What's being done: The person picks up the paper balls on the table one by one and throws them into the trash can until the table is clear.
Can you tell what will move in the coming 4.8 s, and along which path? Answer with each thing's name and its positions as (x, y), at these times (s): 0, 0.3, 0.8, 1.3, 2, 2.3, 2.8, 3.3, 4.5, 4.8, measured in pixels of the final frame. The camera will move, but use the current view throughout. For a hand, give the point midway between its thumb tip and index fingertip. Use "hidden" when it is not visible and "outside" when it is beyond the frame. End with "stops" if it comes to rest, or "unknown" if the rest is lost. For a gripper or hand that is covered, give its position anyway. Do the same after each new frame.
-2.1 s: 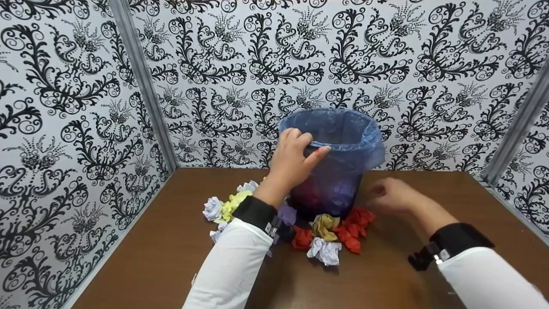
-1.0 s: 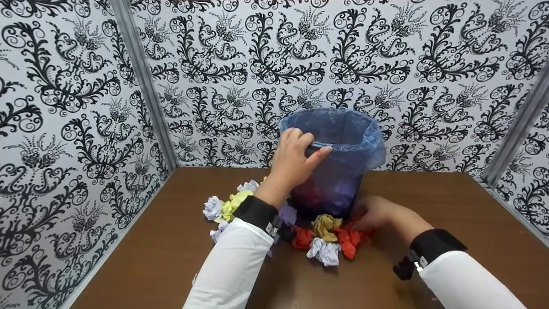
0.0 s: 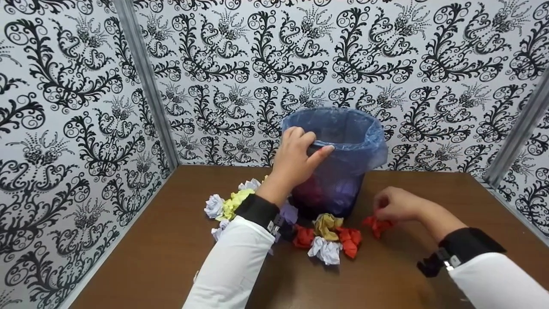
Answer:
red crumpled paper ball: (377, 224) (392, 212) (420, 179) (433, 133) (395, 101) (370, 105) (351, 120) (340, 130) hidden hidden
right hand: (383, 218) (396, 210) (420, 180) (433, 133) (396, 100) (377, 106) (358, 121) (351, 134) (362, 138) (372, 152)

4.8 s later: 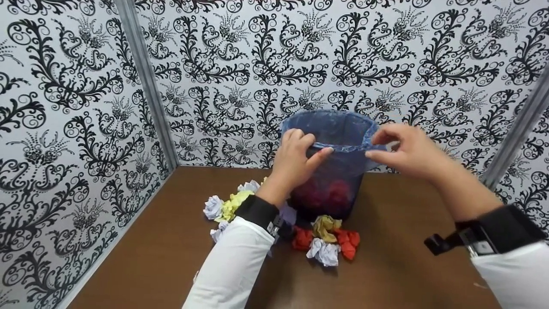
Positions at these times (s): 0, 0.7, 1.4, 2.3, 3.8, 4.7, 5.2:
red crumpled paper ball: (348, 242) (348, 242) (345, 242) (350, 247) (365, 229) (387, 202) (407, 166)
right hand: (370, 154) (357, 220) (344, 244) (353, 251) (367, 232) (388, 206) (407, 169)

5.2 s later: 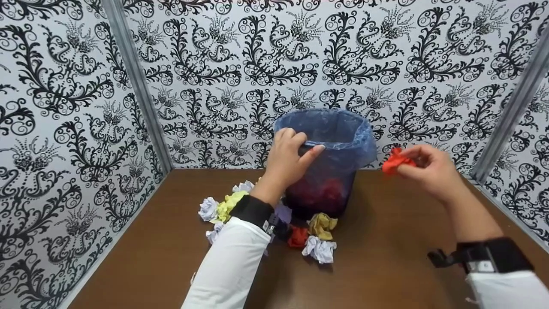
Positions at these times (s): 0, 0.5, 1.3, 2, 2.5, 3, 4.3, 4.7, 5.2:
red crumpled paper ball: (397, 161) (405, 106) (359, 86) (335, 105) (330, 108) hidden hidden hidden hidden
right hand: (398, 164) (409, 110) (365, 84) (340, 108) (336, 107) (334, 108) (319, 233) (318, 245) (326, 252)

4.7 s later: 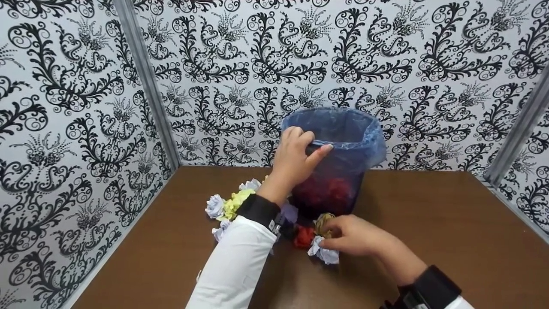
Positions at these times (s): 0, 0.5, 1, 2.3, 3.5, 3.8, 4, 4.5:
white crumpled paper ball: (323, 251) (324, 255) (328, 258) (333, 257) (345, 215) (358, 183) (372, 161) (376, 118)
right hand: (324, 245) (332, 253) (332, 257) (330, 253) (345, 214) (358, 184) (372, 161) (380, 119)

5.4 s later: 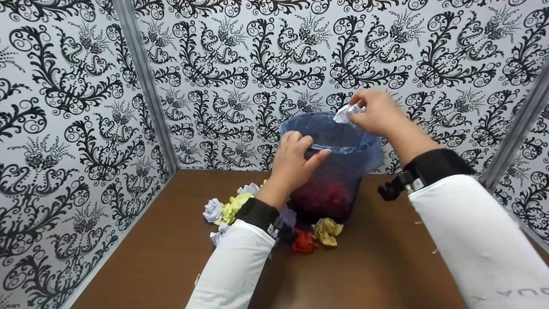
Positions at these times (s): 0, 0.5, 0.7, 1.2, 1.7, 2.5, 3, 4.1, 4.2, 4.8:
white crumpled paper ball: (348, 114) (338, 123) (338, 124) hidden hidden hidden hidden hidden hidden hidden
right hand: (351, 114) (343, 124) (341, 124) (342, 124) (358, 143) (335, 205) (327, 231) (335, 239) stops

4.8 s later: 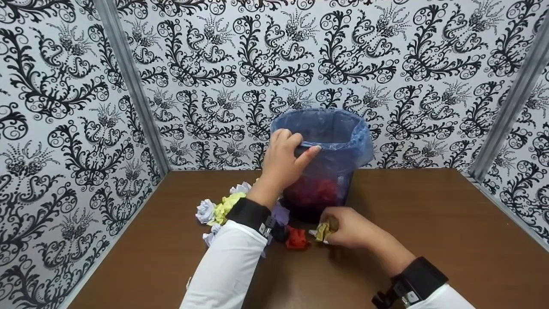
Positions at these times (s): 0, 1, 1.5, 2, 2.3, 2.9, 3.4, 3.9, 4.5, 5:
mustard yellow crumpled paper ball: (324, 231) (338, 209) (356, 178) (360, 133) (351, 110) (340, 99) (334, 111) hidden hidden hidden
right hand: (326, 235) (343, 211) (361, 181) (365, 136) (357, 112) (343, 102) (336, 115) (330, 121) (323, 151) (307, 208)

